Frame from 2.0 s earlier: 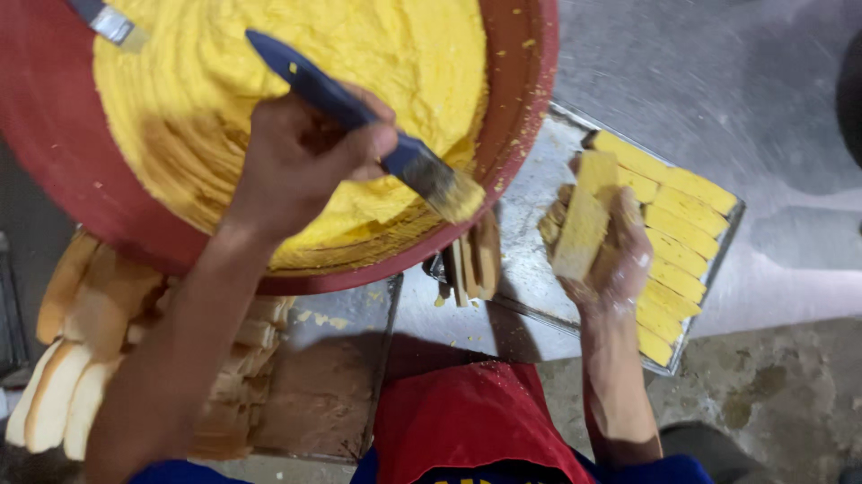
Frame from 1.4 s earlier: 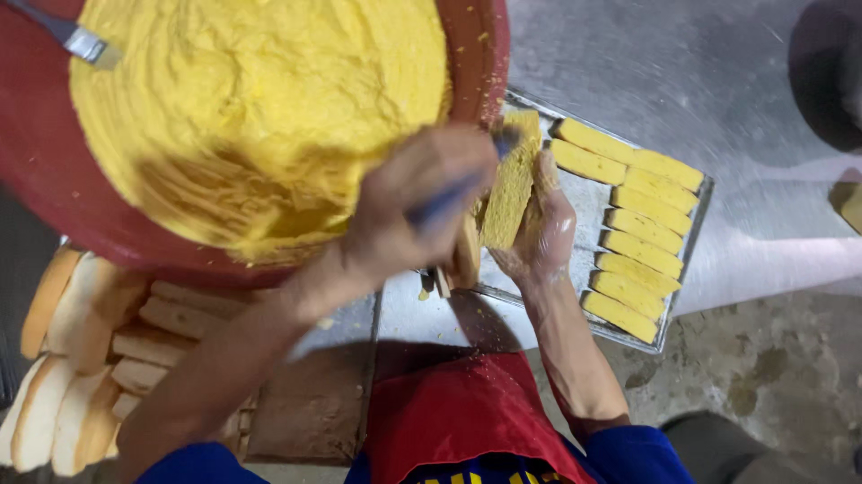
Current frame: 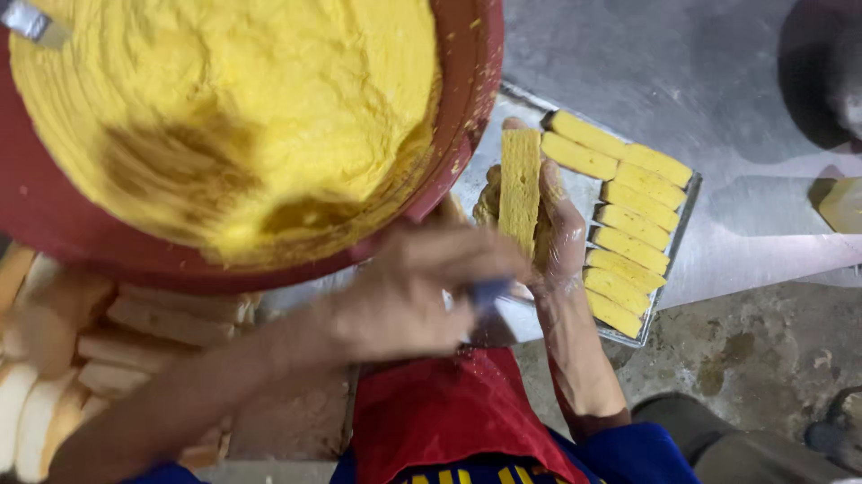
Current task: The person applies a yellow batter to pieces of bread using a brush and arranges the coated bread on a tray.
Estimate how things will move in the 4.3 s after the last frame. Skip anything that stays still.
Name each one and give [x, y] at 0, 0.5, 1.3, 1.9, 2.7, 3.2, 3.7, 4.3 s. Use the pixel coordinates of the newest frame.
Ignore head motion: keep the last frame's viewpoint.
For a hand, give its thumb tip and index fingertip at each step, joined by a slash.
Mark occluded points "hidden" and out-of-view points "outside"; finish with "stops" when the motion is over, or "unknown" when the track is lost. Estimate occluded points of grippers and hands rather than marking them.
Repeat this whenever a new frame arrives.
blue-handled brush: [488, 289] [354, 118] [415, 115] [492, 161] [524, 282] [486, 52] [537, 204] [517, 279]
long bread slice: [519, 191] [556, 228] [528, 207] [527, 167] [568, 169] [558, 196] [565, 178] [580, 181]
left hand: [500, 279]/[530, 276] [369, 142]/[361, 131] [443, 143]/[446, 122] [504, 205]/[509, 197] [541, 281]/[553, 260] [511, 50]/[505, 46] [545, 215]/[558, 202] [536, 283]/[540, 267]
right hand: [558, 174]/[519, 154] [589, 211]/[541, 196] [562, 181]/[521, 153] [555, 140]/[510, 139] [601, 129]/[564, 105] [553, 181]/[535, 138] [575, 163]/[547, 136] [590, 164]/[574, 133]

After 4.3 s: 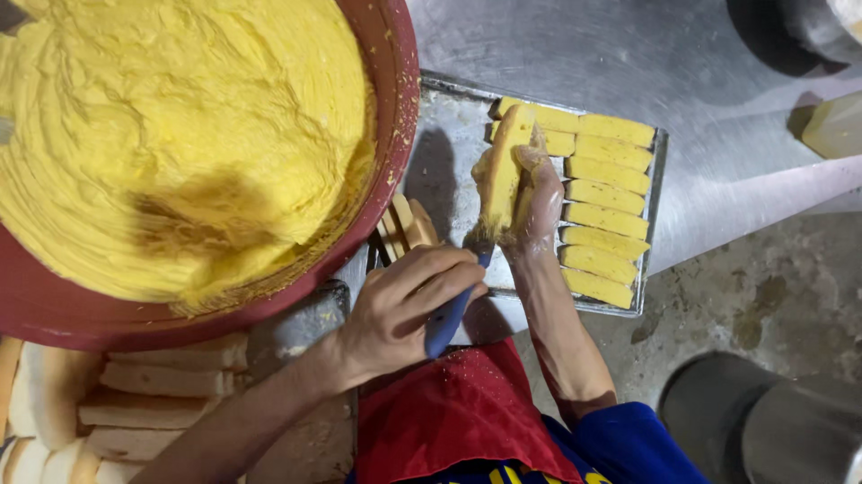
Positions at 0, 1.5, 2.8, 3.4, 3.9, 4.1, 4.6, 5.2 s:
blue-handled brush: [465, 282] [342, 143] [97, 284] [190, 210] [193, 161] [215, 189] [334, 114] [434, 288]
long bread slice: hidden [442, 247] [380, 246] [456, 215] [482, 207] [419, 218] [410, 209] [436, 192]
left hand: [485, 283]/[485, 266] [383, 153]/[377, 139] [141, 274]/[113, 264] [223, 221]/[223, 203] [197, 160]/[206, 153] [233, 198]/[234, 173] [383, 172]/[390, 161] [449, 283]/[455, 272]
right hand: [526, 147]/[506, 119] [523, 223]/[551, 189] [378, 257]/[399, 209] [511, 174]/[472, 168] [536, 175]/[492, 158] [479, 176]/[440, 152] [464, 163]/[425, 144] [484, 136]/[444, 118]

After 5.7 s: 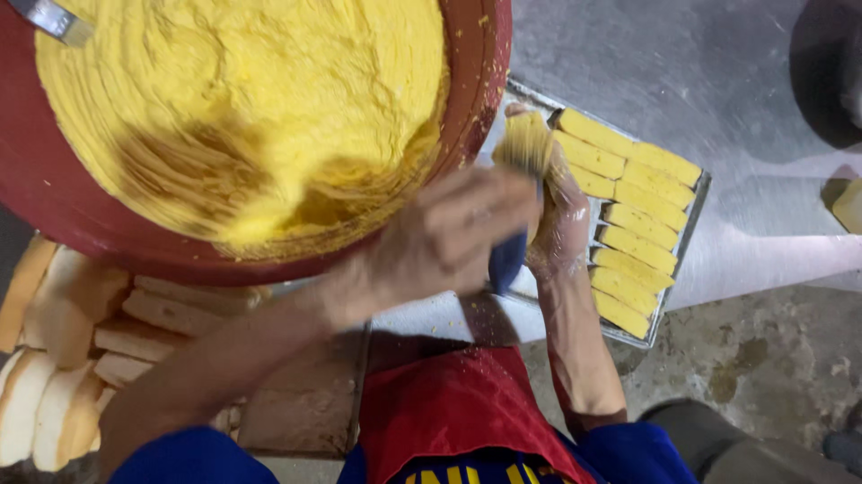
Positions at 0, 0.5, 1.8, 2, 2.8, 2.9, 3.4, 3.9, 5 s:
blue-handled brush: [516, 208] [371, 118] [462, 136] [490, 303] [308, 96] [311, 134] [299, 163] [276, 156] [533, 225]
long bread slice: [525, 168] [549, 190] [513, 173] [523, 170] [553, 223] [561, 215] [579, 212] [572, 205] [541, 160]
left hand: [504, 198]/[537, 191] [407, 164]/[411, 147] [492, 175]/[499, 159] [510, 301]/[521, 291] [334, 126]/[322, 137] [331, 158]/[311, 156] [322, 187]/[318, 182] [284, 153]/[294, 144] [540, 224]/[555, 219]
right hand: [559, 150]/[524, 137] [587, 163]/[544, 127] [555, 151]/[513, 135] [571, 134]/[524, 116] [584, 194]/[533, 178] [584, 201]/[550, 182] [614, 198]/[582, 179] [607, 182]/[574, 157] [579, 135]/[547, 122]

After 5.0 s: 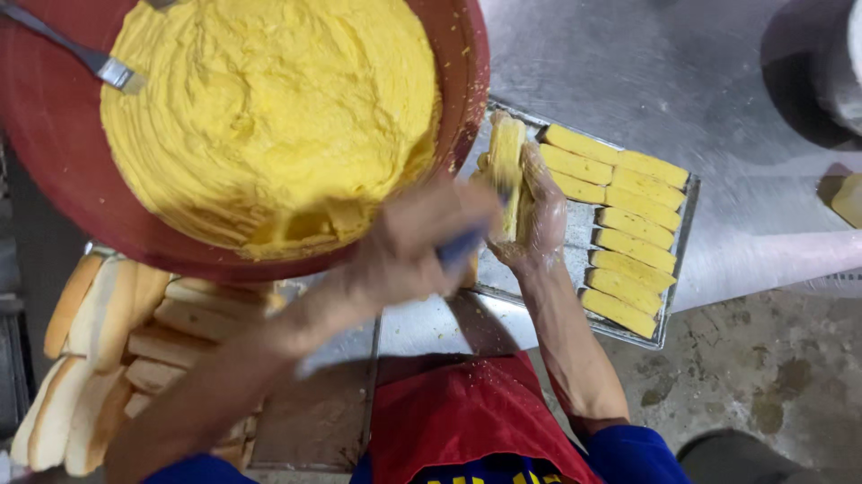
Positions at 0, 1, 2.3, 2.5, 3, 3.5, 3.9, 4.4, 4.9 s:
blue-handled brush: [478, 222] [461, 269] [392, 191] [461, 300] [424, 258] [409, 196] [516, 272] [523, 297] [434, 170]
long bread slice: [505, 177] [490, 206] [492, 225] [500, 217] [522, 201] [520, 220] [535, 213] [550, 226] [524, 241]
left hand: [483, 220]/[497, 215] [486, 277]/[489, 269] [422, 202]/[417, 181] [487, 306]/[490, 294] [460, 285]/[455, 267] [415, 191]/[416, 182] [533, 273]/[535, 256] [531, 289]/[536, 280] [458, 180]/[455, 174]
right hand: [535, 153]/[506, 144] [517, 169]/[485, 169] [511, 204]/[483, 182] [522, 186]/[493, 161] [552, 188]/[519, 177] [529, 211]/[522, 176] [554, 202]/[540, 176] [572, 212]/[556, 177] [537, 253]/[546, 238]

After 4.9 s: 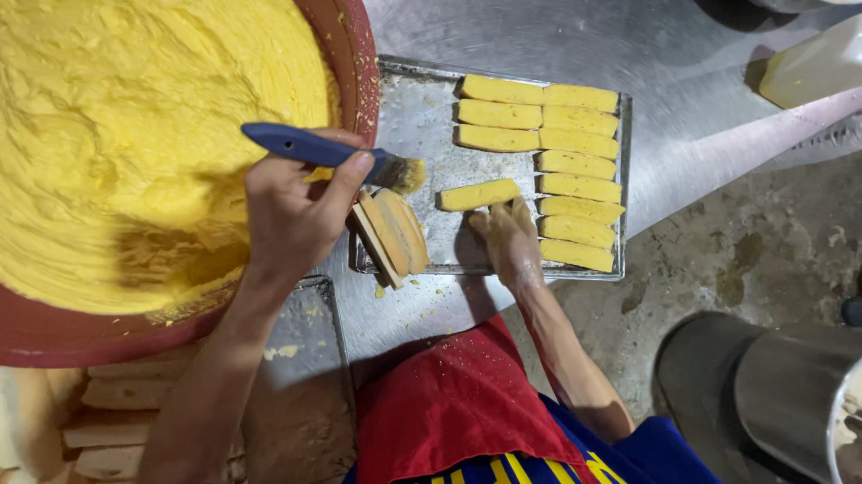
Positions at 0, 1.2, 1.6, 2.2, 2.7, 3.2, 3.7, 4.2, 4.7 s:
blue-handled brush: [337, 153] [292, 235] [205, 268] [80, 248] [226, 223] [167, 206] [350, 213] [388, 242] [301, 88]
long bread slice: [478, 195] [489, 159] [502, 162] stops
long bread slice: [405, 229] [405, 229] [349, 222] [295, 252] [367, 219] [295, 214] [242, 225] [279, 226] [276, 215]
left hand: [368, 158]/[364, 152] [325, 229]/[314, 219] [246, 258]/[226, 245] [105, 231]/[91, 222] [250, 242]/[248, 246] [195, 210]/[204, 221] [372, 215]/[373, 195] [407, 251]/[409, 227] [322, 122]/[320, 109]
right hand: [493, 205]/[501, 185] [489, 177]/[501, 133] [383, 239]/[381, 206] [452, 215]/[428, 184] [498, 179]/[470, 172] [481, 163]/[448, 158] [439, 142]/[409, 142] [451, 134]/[407, 131] [437, 143]/[404, 146]

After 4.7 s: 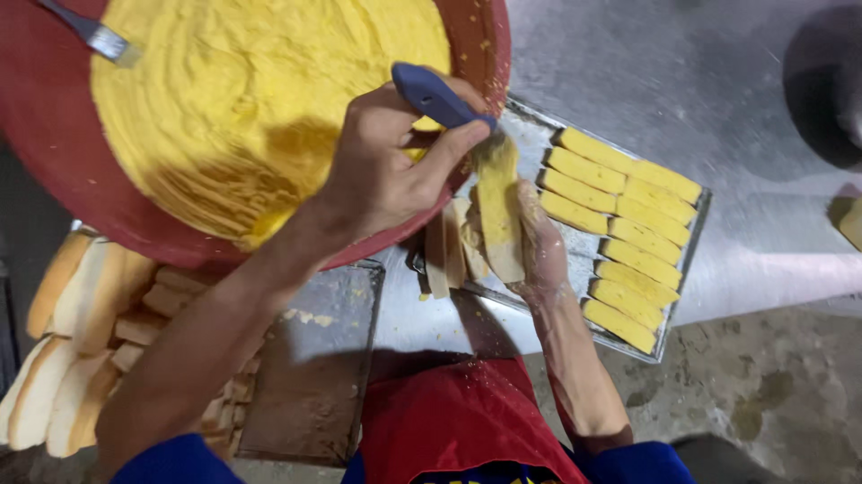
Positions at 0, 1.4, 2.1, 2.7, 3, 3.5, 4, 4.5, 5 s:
blue-handled brush: [455, 110] [327, 189] [452, 267] [476, 246] [484, 275] [328, 176] [267, 187] [499, 278] [506, 264]
long bread slice: [500, 208] [520, 238] [495, 185] [524, 179] [498, 192] [521, 250] [508, 226] [515, 196] [556, 191]
left hand: [462, 142]/[462, 131] [345, 208]/[341, 216] [468, 277]/[476, 260] [492, 265]/[500, 251] [497, 267]/[502, 263] [348, 190]/[341, 185] [286, 195]/[291, 194] [505, 270]/[517, 264] [522, 289]/[525, 271]
right hand: [525, 185]/[491, 179] [577, 215]/[543, 198] [566, 168]/[520, 146] [563, 170]/[523, 144] [544, 183]/[512, 188] [580, 236]/[539, 224] [587, 218]/[552, 189] [558, 175]/[517, 152] [582, 165]/[538, 146]

